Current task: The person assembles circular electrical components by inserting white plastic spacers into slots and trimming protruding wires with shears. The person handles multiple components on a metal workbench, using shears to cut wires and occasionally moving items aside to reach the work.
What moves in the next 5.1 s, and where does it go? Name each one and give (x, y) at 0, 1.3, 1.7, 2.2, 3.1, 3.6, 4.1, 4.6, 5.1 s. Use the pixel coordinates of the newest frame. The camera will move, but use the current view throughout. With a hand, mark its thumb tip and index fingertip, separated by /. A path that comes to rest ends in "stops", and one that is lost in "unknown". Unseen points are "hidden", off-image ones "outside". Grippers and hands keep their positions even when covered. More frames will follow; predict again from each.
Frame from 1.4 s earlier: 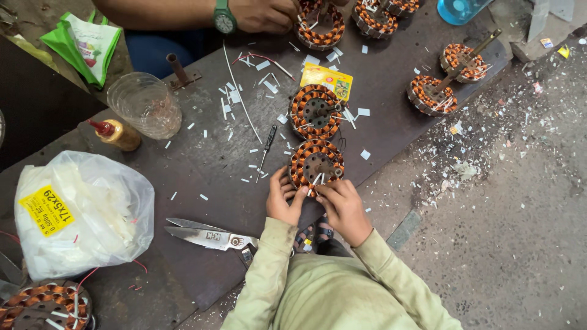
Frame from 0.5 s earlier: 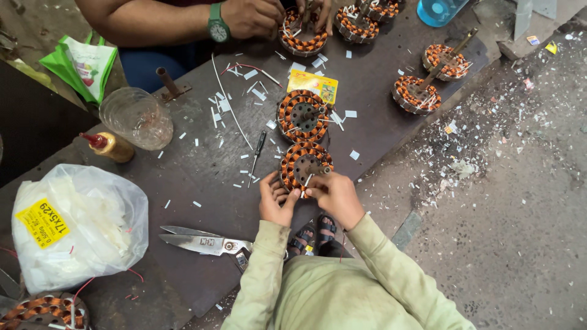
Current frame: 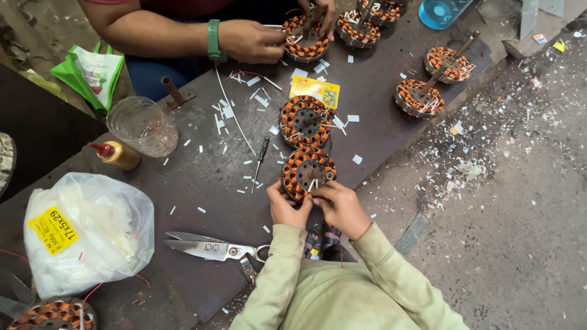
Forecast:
left hand: (310, 194)/(281, 179) (310, 193)/(280, 180) (303, 202)/(280, 183) (302, 200)/(280, 183) (303, 202)/(280, 185) (302, 201)/(278, 181) (300, 201)/(277, 180) (303, 198)/(278, 178) (325, 196)/(323, 184)
right hand: (315, 199)/(312, 191) (317, 196)/(322, 190) (316, 199)/(325, 193) (315, 194)/(323, 182) (315, 198)/(326, 188) (359, 225)/(346, 218) (363, 195)/(357, 193) (349, 195)/(353, 202) (348, 197)/(353, 202)

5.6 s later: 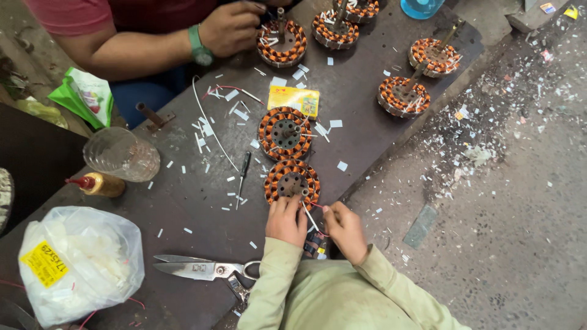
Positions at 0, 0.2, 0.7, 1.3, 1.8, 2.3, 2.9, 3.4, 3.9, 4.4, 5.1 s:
copper-wound stator with shaft: (292, 184) (292, 184) (297, 179) (303, 181) (299, 181) (310, 180) (312, 173) (312, 173) (312, 175) stops
left hand: (301, 210)/(299, 195) (303, 208)/(300, 195) (316, 200)/(311, 189) (319, 197)/(311, 185) (319, 198)/(310, 190) (318, 195)/(314, 194) (341, 199)/(333, 190) (337, 196)/(331, 193) (335, 196)/(329, 194) (332, 195)/(327, 198) (318, 202)/(313, 202)
right hand: (323, 208)/(326, 217) (316, 215)/(320, 226) (326, 199)/(326, 201) (326, 196)/(329, 192) (325, 197)/(328, 190) (329, 189)/(321, 184) (331, 166)/(332, 162) (326, 149)/(325, 153) (326, 149)/(327, 153) (328, 156)/(330, 159) (330, 167)/(335, 166)

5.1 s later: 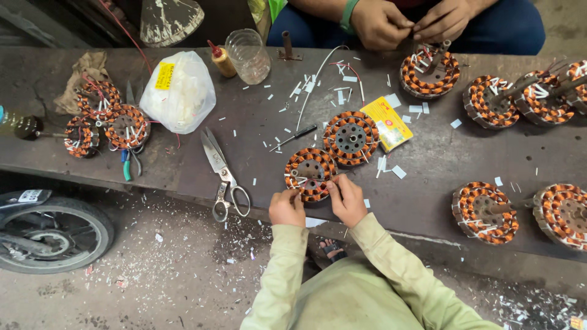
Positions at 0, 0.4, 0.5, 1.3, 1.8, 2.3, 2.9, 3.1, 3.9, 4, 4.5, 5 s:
copper-wound stator with shaft: (310, 174) (313, 174) (311, 172) (309, 161) (308, 167) (307, 167) (311, 168) (312, 168) (295, 165) (293, 164) (242, 133) (243, 127)
copper-wound stator with shaft: (127, 127) (127, 127) (127, 127) (127, 127) (127, 127) (127, 127) (127, 127) (127, 127) (127, 127) (127, 127) (127, 127) (126, 106)
left hand: (298, 194)/(296, 190) (300, 201)/(299, 191) (302, 202)/(300, 193) (306, 181)/(305, 179) (305, 183)/(298, 180) (305, 184)/(300, 184) (286, 184)/(275, 176) (297, 186)/(280, 171) (248, 207)/(246, 196) (221, 206)/(220, 197) (108, 150)/(97, 140) (97, 125)/(85, 114)
right hand: (330, 182)/(335, 185) (336, 173)/(340, 173) (337, 167)/(340, 166) (319, 158)/(330, 151) (314, 181)/(327, 157) (315, 181)/(330, 163) (315, 181)/(330, 162) (316, 181)/(329, 161) (277, 175)/(283, 158) (269, 166)/(275, 159) (213, 123)/(226, 126) (123, 121)/(139, 130)

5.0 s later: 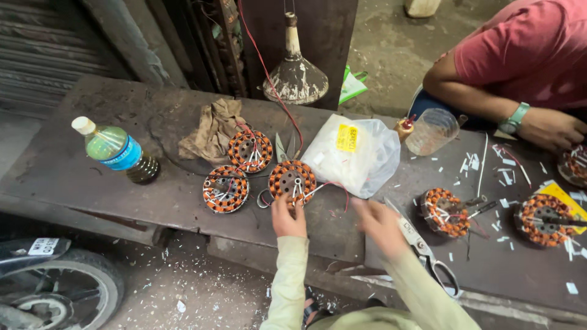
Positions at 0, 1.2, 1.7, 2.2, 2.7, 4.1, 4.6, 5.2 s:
left hand: (301, 204)/(291, 193) (307, 208)/(303, 199) (305, 209)/(303, 199) (298, 203)/(296, 192) (299, 193)/(296, 188) (308, 200)/(302, 198) stops
right hand: (361, 203)/(360, 211) (319, 196)/(322, 196) (313, 200)/(317, 202) (307, 199)/(308, 205) (307, 197)/(314, 195) (317, 168)/(315, 174) (317, 168)/(315, 173) (315, 177)/(318, 175)

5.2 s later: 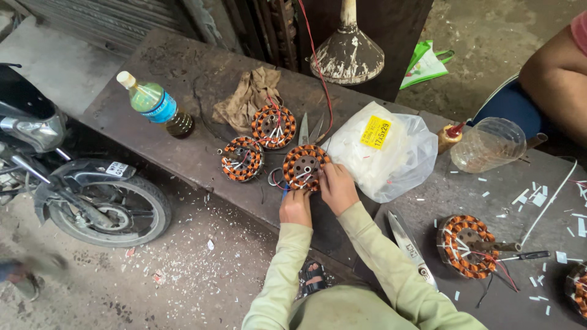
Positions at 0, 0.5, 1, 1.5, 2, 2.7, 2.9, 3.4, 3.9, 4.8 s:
copper-wound stator with shaft: (306, 168) (305, 171) (306, 171) (304, 170) (308, 171) (309, 168) (310, 167) (308, 168) (306, 163) (319, 182)
large steel shears: (420, 268) (420, 268) (420, 268) hidden hidden hidden hidden hidden (409, 254) (367, 245)
left hand: (307, 193)/(305, 191) (309, 193)/(304, 193) (310, 191)/(306, 194) (295, 190)/(294, 187) (296, 185)/(294, 184) (304, 177)/(300, 174) (306, 175)/(301, 169) (304, 178)/(299, 170) (290, 180)/(290, 174) (382, 261)/(382, 249)
right hand: (321, 173)/(325, 173) (332, 167)/(336, 170) (326, 172)/(330, 172) (327, 170)/(332, 169) (328, 151)/(334, 151) (320, 154)/(327, 145) (315, 161)/(321, 150) (314, 166)/(319, 152) (388, 253)/(403, 241) (400, 270)/(406, 258)

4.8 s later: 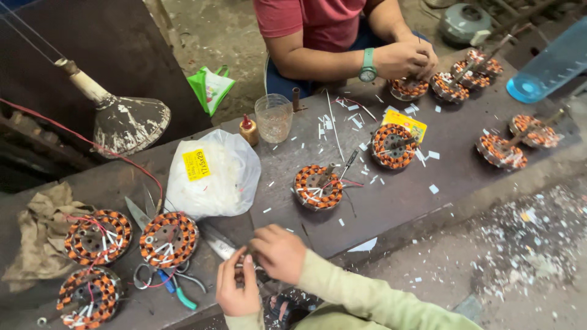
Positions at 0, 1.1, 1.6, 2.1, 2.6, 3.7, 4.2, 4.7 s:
copper-wound stator with shaft: (318, 187) (319, 216) (319, 213) (324, 207) (329, 209) (324, 208) (315, 209) (319, 208)
large steel shears: (237, 258) (243, 275) (243, 275) (243, 275) (236, 275) (231, 278) (254, 291) (395, 253)
left hand: (250, 259)/(244, 251) (341, 235)/(330, 217) (334, 222)/(327, 217) (336, 210)/(336, 204) (343, 202)/(340, 197) (336, 193)/(336, 185) (327, 189)/(327, 184) (332, 189)/(331, 182)
right hand: (264, 253)/(259, 242) (359, 229)/(356, 219) (364, 229)/(370, 226) (362, 218)/(366, 214) (252, 303)/(244, 276) (237, 318)/(249, 306) (256, 303)/(255, 309) (400, 296)/(413, 261)

